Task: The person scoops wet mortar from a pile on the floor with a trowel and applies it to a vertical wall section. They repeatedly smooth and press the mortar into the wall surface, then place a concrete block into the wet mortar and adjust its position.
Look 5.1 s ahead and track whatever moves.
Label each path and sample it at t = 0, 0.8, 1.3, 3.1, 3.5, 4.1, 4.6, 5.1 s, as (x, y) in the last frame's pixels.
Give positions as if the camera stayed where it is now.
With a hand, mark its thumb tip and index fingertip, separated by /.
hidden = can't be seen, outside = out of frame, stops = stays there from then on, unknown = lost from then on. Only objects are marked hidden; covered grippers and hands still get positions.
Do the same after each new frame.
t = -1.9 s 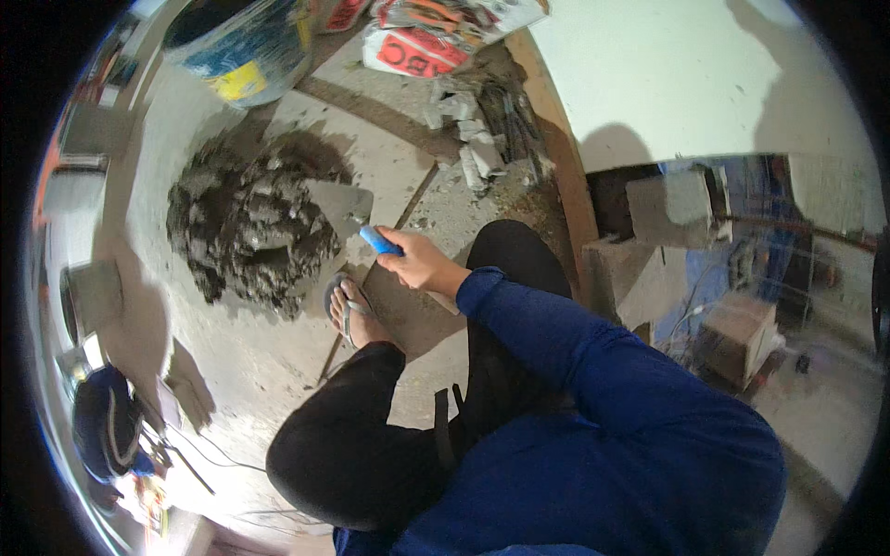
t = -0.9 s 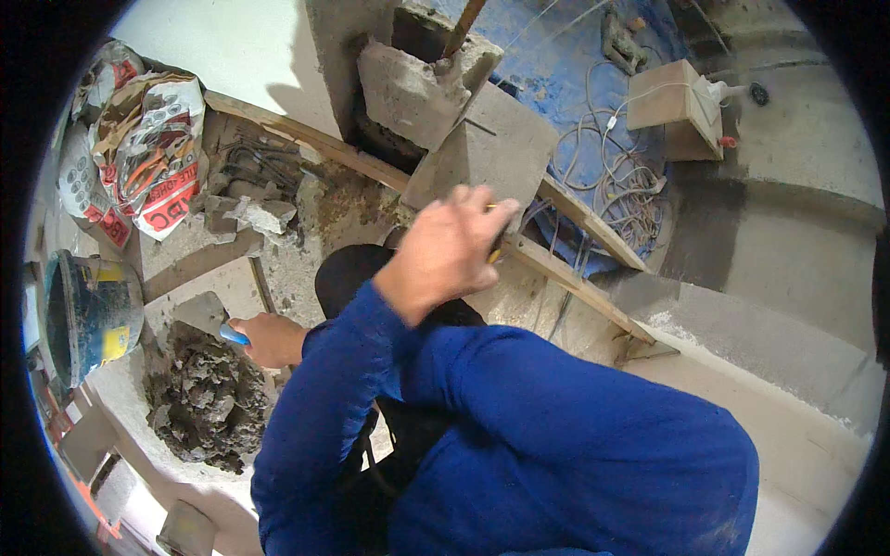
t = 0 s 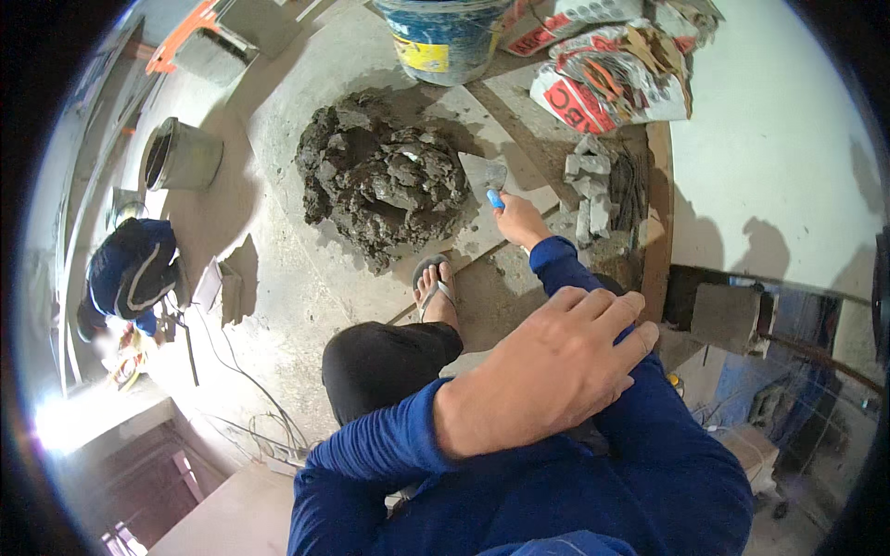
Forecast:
trowel with blue and white handle: (494, 196) (446, 172) (603, 255) (575, 257) (469, 193) (409, 179) (587, 261) (777, 386)
left hand: (614, 376)/(642, 326) (561, 369)/(572, 317) (513, 209)/(517, 182) (657, 375)/(663, 355) (636, 378)/(633, 346) (585, 344)/(577, 316) (531, 218)/(528, 206) (557, 172)/(552, 165)
right hand: (493, 207)/(498, 202) (456, 193)/(448, 171) (601, 317)/(595, 268) (597, 320)/(601, 285) (480, 209)/(481, 204) (420, 196)/(417, 173) (584, 335)/(590, 266) (777, 416)/(766, 399)

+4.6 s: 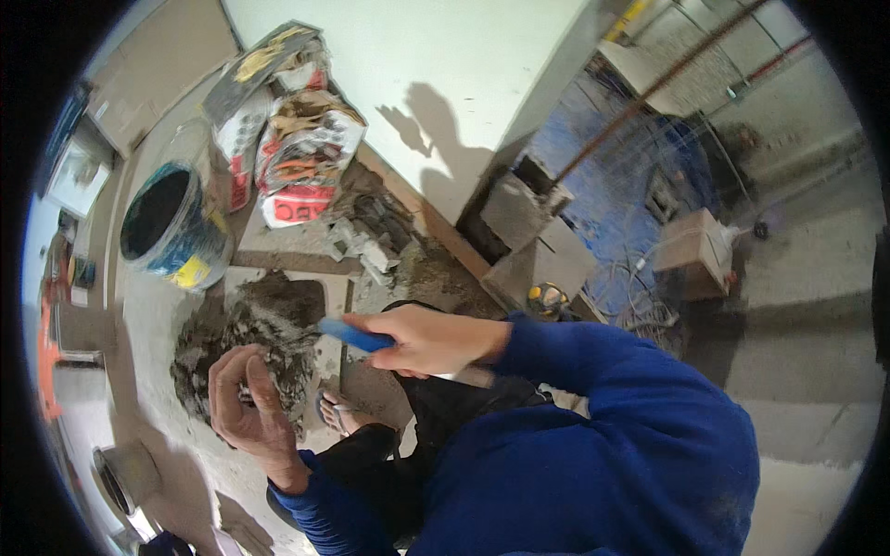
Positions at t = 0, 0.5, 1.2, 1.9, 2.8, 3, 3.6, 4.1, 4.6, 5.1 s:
trowel with blue and white handle: (331, 328) (571, 213) (587, 178) (521, 265) (301, 330) (393, 293) (475, 188) (519, 233) (544, 183) (553, 169)
left hand: (254, 359)/(253, 351) (265, 307)/(262, 304) (268, 303)/(264, 300) (356, 356)/(343, 346) (388, 362)/(369, 351) (305, 318)/(298, 312) (258, 343)/(257, 345) (266, 302)/(265, 297) (291, 270)/(284, 264) (283, 266)/(278, 262)
right hand: (373, 367)/(342, 325) (597, 228)/(580, 229) (626, 171)/(609, 187) (544, 320)/(523, 257) (311, 349)/(314, 337) (366, 335)/(372, 323) (447, 182)/(439, 191) (508, 235)/(501, 240) (547, 196)/(556, 176) (550, 172)/(559, 164)

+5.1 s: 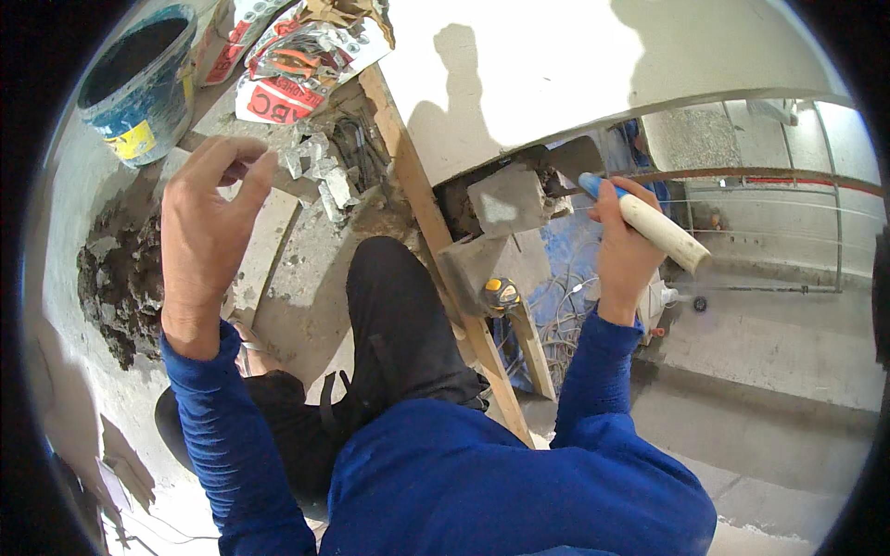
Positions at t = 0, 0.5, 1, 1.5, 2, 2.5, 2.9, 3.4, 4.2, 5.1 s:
trowel with blue and white handle: (592, 185) (582, 176) (595, 175) (579, 184) (572, 179) (605, 179) (591, 176) (573, 176) (593, 180) (538, 209)
left hand: (266, 159)/(259, 152) (282, 145)/(272, 139) (279, 143)/(269, 136) (278, 144)/(267, 135) (277, 147)/(267, 137) (288, 147)/(277, 137) (290, 147)/(279, 134) (286, 153)/(275, 138) (289, 154)/(278, 141) (423, 285)/(394, 279)
right hand: (590, 187)/(599, 183) (604, 174)/(609, 171) (604, 173)/(607, 169) (595, 188)/(602, 178) (589, 204)/(589, 179) (608, 187)/(617, 167) (596, 190)/(602, 169) (587, 191)/(593, 167) (601, 200)/(611, 176) (608, 205)/(585, 172)

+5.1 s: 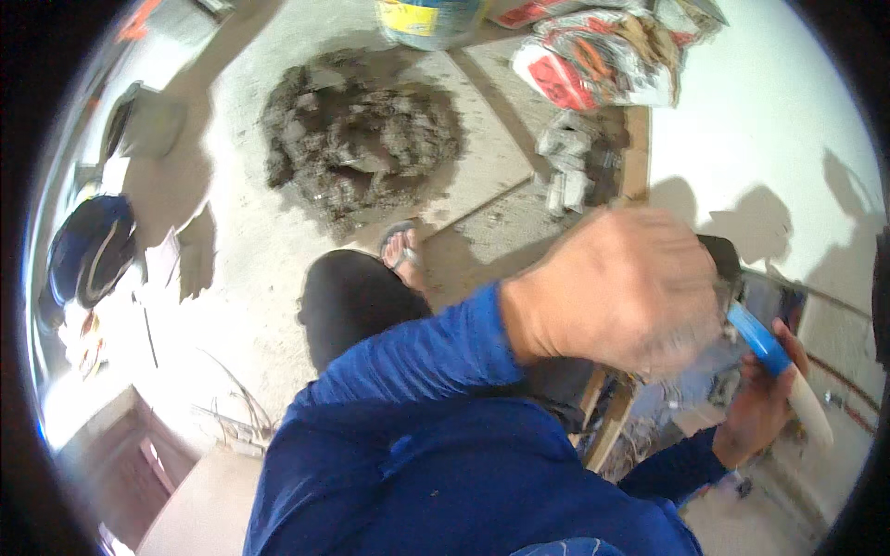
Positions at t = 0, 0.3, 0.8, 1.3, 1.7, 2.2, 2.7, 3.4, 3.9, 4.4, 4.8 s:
trowel with blue and white handle: (743, 322) (499, 163) (495, 173) (397, 152) (370, 262) (376, 170) (329, 169) (445, 58) (371, 97) (456, 115) (400, 115)
left hand: (689, 324)/(680, 306) (693, 420)/(667, 393) (590, 404)/(594, 362) (332, 391)/(386, 388) (327, 404)/(370, 397) (321, 418)/(363, 411) (319, 417)/(359, 422) (254, 363)/(294, 375) (256, 368)/(300, 386) (286, 382)/(328, 397) (307, 387)/(340, 405)
right hand: (786, 351)/(782, 318) (553, 198)/(542, 177) (499, 198)/(497, 180) (420, 168)/(417, 148) (373, 268)/(385, 267) (378, 178)/(371, 188) (327, 174)/(327, 181) (457, 69)/(457, 59) (388, 87)/(393, 86) (485, 132)/(468, 111) (418, 122)/(420, 113)

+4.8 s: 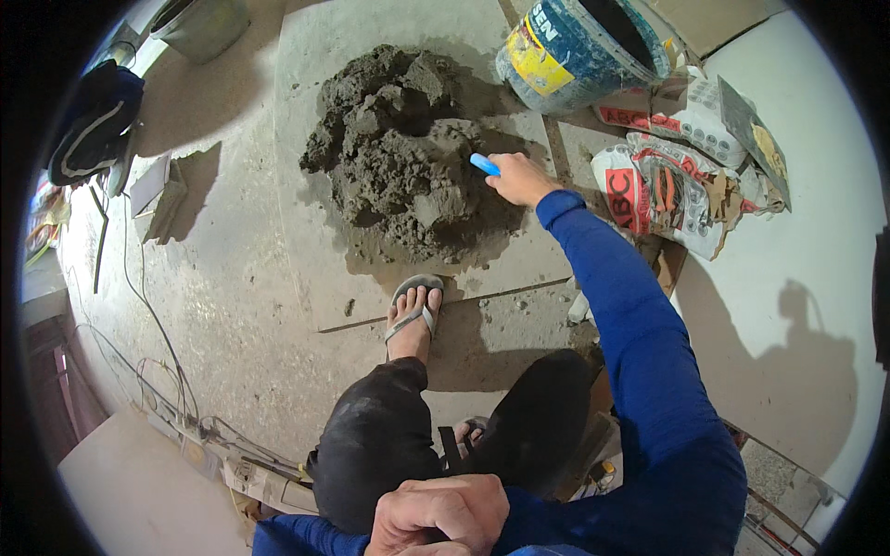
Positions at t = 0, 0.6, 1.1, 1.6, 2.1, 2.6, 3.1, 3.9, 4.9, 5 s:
trowel with blue and white handle: (478, 161) (463, 186) (515, 250) (498, 209) (455, 194) (472, 184) (501, 186) (473, 184) (678, 492) (682, 481)
left hand: outside outside outside outside outside outside outside outside (576, 235)/(576, 264) (686, 420)/(681, 417)
right hand: (494, 179)/(499, 169) (475, 191)/(483, 188) (515, 255)/(519, 257) (502, 238)/(512, 216) (458, 223)/(460, 216) (483, 209)/(486, 183) (512, 205)/(512, 183) (482, 202)/(487, 192) (661, 520)/(679, 499) (669, 507)/(688, 484)

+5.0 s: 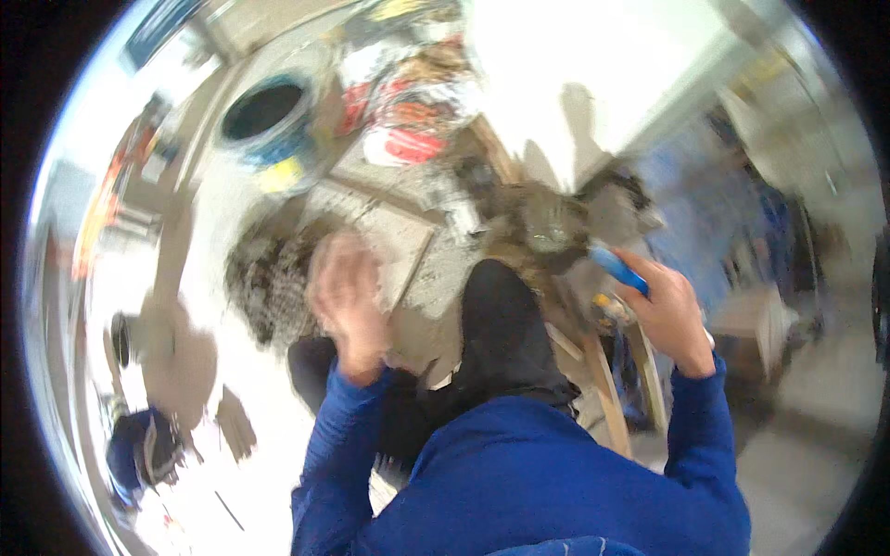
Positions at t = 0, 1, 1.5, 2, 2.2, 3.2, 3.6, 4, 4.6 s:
trowel with blue and white handle: (599, 254) (336, 260) (332, 270) (605, 286) (651, 277) (723, 332) (703, 247) (673, 222) (685, 226)
left hand: (379, 263)/(383, 263) (421, 249)/(390, 246) (321, 237)/(318, 230) (303, 192)/(307, 203) (331, 178)/(330, 188) (352, 171)/(345, 178) (359, 178)/(351, 182) (357, 180)/(349, 184) (367, 180)/(360, 183)
right hand: (619, 285)/(615, 247) (346, 260)/(350, 255) (341, 280)/(341, 270) (627, 324)/(622, 287) (663, 322)/(663, 286) (724, 372)/(728, 342) (706, 279)/(712, 257) (689, 259)/(686, 230) (690, 265)/(697, 235)

